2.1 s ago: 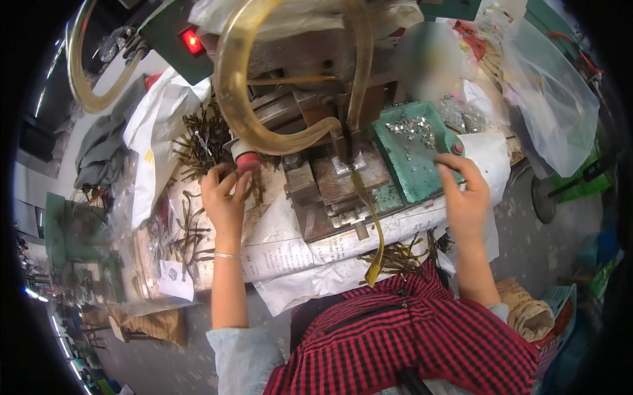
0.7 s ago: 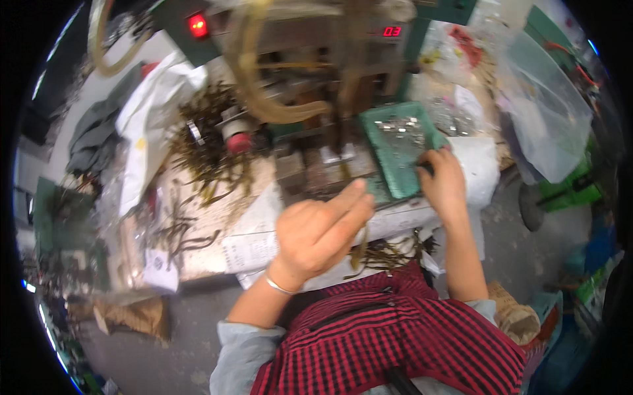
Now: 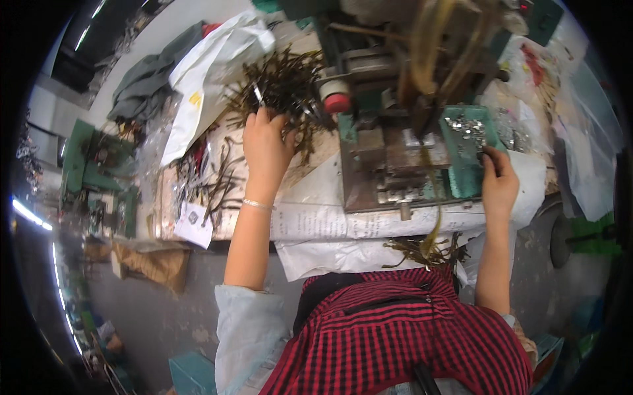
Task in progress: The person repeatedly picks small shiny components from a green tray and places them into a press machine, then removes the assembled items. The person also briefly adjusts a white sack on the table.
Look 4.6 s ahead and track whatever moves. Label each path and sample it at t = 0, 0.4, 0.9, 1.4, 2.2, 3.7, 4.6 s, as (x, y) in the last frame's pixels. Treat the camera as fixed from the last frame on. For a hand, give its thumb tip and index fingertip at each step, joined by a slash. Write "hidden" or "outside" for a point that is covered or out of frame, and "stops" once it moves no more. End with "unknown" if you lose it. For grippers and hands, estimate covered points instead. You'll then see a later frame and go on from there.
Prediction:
olive plastic strip: hidden hidden (294, 145) (399, 217) (417, 199) hidden hidden
olive plastic strip: hidden hidden hidden hidden hidden (405, 214) (413, 201)
left hand: (287, 133)/(287, 123) (289, 115)/(286, 105) (319, 141)/(316, 133) (431, 187)/(433, 184) (272, 145)/(273, 140) (430, 181)/(435, 182) (276, 134)/(274, 131)
right hand: (487, 159)/(487, 151) (469, 159)/(470, 149) (416, 156)/(440, 106) (486, 156)/(491, 143) (473, 157)/(474, 152) (482, 150)/(489, 135) (487, 165)/(487, 158)

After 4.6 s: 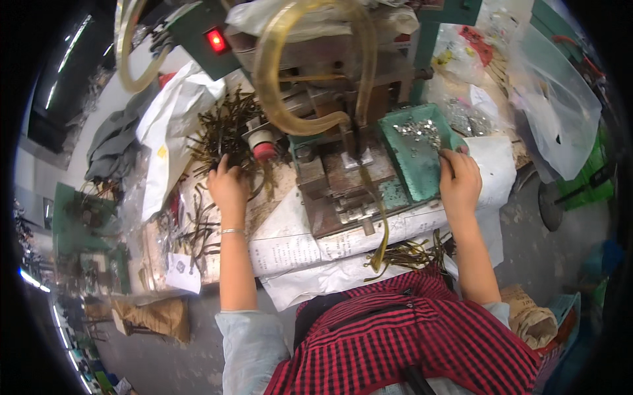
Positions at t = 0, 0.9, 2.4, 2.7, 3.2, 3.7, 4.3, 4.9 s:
white woven sack: (447, 255) (447, 255) (447, 255) (447, 255) (447, 255) (447, 255) (474, 254) (466, 264)
olive plastic strip: hidden (289, 176) (383, 211) (383, 211) (383, 211) hidden hidden hidden
left hand: (241, 174)/(239, 171) (297, 198)/(284, 191) (238, 172)/(242, 161) (260, 174)/(264, 162) (256, 169)/(255, 162) (305, 306)/(312, 290) (429, 242)/(415, 230) (421, 273)/(422, 267)
right hand: (447, 161)/(446, 154) (367, 156)/(378, 120) (449, 158)/(449, 152) (432, 164)/(430, 155) (363, 151)/(375, 117) (477, 232)/(470, 220) (482, 269)/(489, 266) (478, 285)/(490, 275)

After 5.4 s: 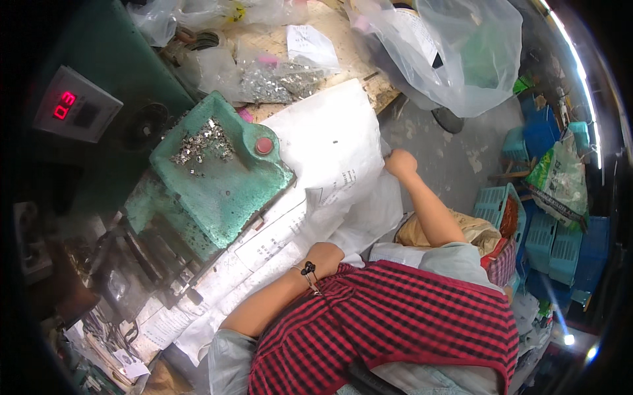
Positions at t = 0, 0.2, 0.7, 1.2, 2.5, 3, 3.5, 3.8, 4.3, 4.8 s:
white woven sack: (371, 212) (369, 215) (339, 213) (356, 214) (320, 269) stops
olive plastic strip: hidden hidden hidden hidden hidden (123, 337) (177, 329) (179, 328) (172, 311) (172, 311)
left hand: (332, 263)/(333, 260) (341, 267)/(338, 262) (334, 255)/(323, 239) (326, 233)/(321, 223) (112, 271)/(107, 263) (141, 343)/(133, 345) (168, 302)/(160, 311) (171, 300)/(159, 309) (92, 325)/(89, 323) (99, 293)/(94, 288)
right hand: (384, 161)/(387, 162) (388, 151)/(394, 150) (351, 236)/(349, 224) (371, 246)/(369, 242) (261, 272)/(249, 252) (209, 182)/(193, 169) (231, 141)/(225, 118) (234, 172)/(232, 160) (237, 159)/(231, 150) (287, 187)/(282, 175)

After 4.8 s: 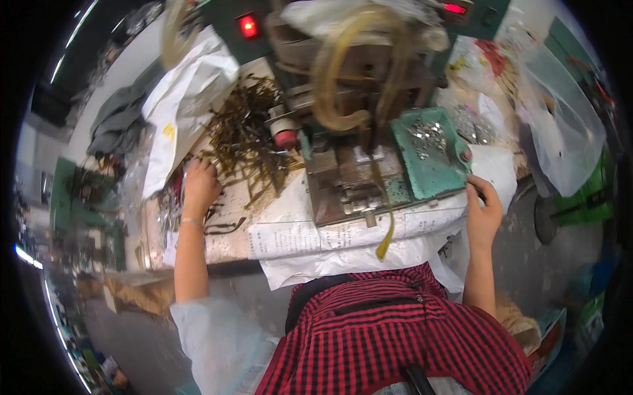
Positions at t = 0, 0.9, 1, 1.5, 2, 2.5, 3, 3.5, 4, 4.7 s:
olive plastic strip: hidden hidden (241, 180) (259, 225) (380, 221) (387, 206) (387, 206) (387, 206) hidden hidden
olive plastic strip: hidden hidden hidden hidden hidden hidden hidden hidden (259, 148) (382, 224)
left hand: (213, 180)/(213, 173) (224, 180)/(221, 174) (253, 199)/(248, 191) (297, 235)/(289, 235) (384, 193)/(384, 190) (350, 222)/(339, 211) (255, 170)/(257, 165) (255, 156)/(260, 150) (242, 156)/(242, 150) (387, 205)/(388, 200)
right hand: (468, 187)/(468, 178) (387, 174)/(397, 121) (425, 163)/(432, 125) (430, 163)/(427, 148) (448, 144)/(448, 132) (432, 167)/(437, 165) (436, 152)/(436, 147) (427, 165)/(426, 154) (364, 153)/(381, 117) (433, 167)/(435, 161)

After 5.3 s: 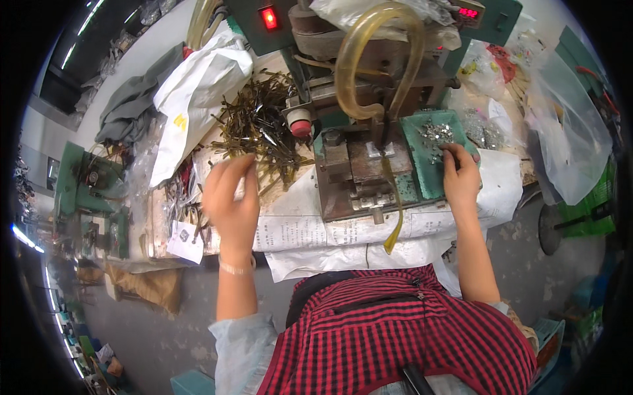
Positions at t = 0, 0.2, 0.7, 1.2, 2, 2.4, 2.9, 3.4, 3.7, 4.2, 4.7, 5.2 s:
olive plastic strip: hidden hidden hidden (262, 164) (265, 125) (393, 196) (400, 210) (395, 204) (395, 204) (395, 204) (395, 204) hidden
olive plastic strip: hidden hidden hidden hidden hidden hidden hidden hidden hidden hidden (295, 173) (388, 217)
left hand: (252, 173)/(252, 164) (267, 173)/(266, 169) (256, 167)/(253, 164) (277, 161)/(280, 152) (280, 119)/(283, 114) (382, 188)/(385, 183) (390, 186)/(394, 182) (246, 202)/(244, 198) (236, 176)/(239, 172) (253, 156)/(250, 156) (337, 184)/(333, 179) (390, 187)/(397, 187)
right hand: (447, 154)/(446, 150) (445, 161)/(446, 158) (430, 147)/(430, 141) (374, 150)/(381, 114) (376, 147)/(380, 114) (426, 157)/(417, 132) (446, 176)/(447, 170) (455, 166)/(455, 157) (444, 161)/(443, 155) (420, 155)/(419, 145) (380, 155)/(397, 113) (463, 158)/(467, 145)

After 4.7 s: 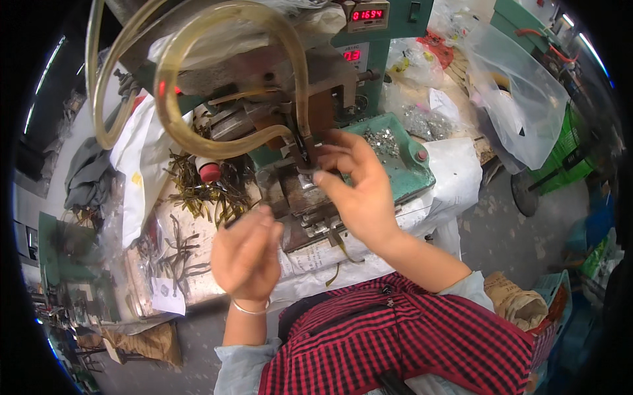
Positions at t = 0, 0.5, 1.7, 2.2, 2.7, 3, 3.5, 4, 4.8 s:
olive plastic strip: (237, 219) (339, 239) (338, 229) (338, 229) hidden hidden hidden hidden hidden
olive plastic strip: hidden hidden hidden (221, 209) (337, 241) (338, 238) (342, 227) (342, 227) hidden
olive plastic strip: hidden hidden hidden hidden hidden hidden hidden (212, 188) (205, 232)
left hand: (278, 221)/(271, 219) (335, 210)/(338, 210) (239, 215)/(238, 210) (228, 213)/(224, 213) (344, 220)/(338, 220) (344, 219)/(337, 221) (207, 233)/(206, 233) (228, 188)/(224, 199) (192, 228)/(193, 222)
right hand: (316, 183)/(325, 136) (411, 158)/(413, 144) (401, 178)/(400, 170) (321, 170)/(331, 140) (378, 147)/(385, 115) (391, 178)/(393, 171) (396, 173)/(399, 171) (385, 168)/(386, 164) (358, 175)/(361, 163)

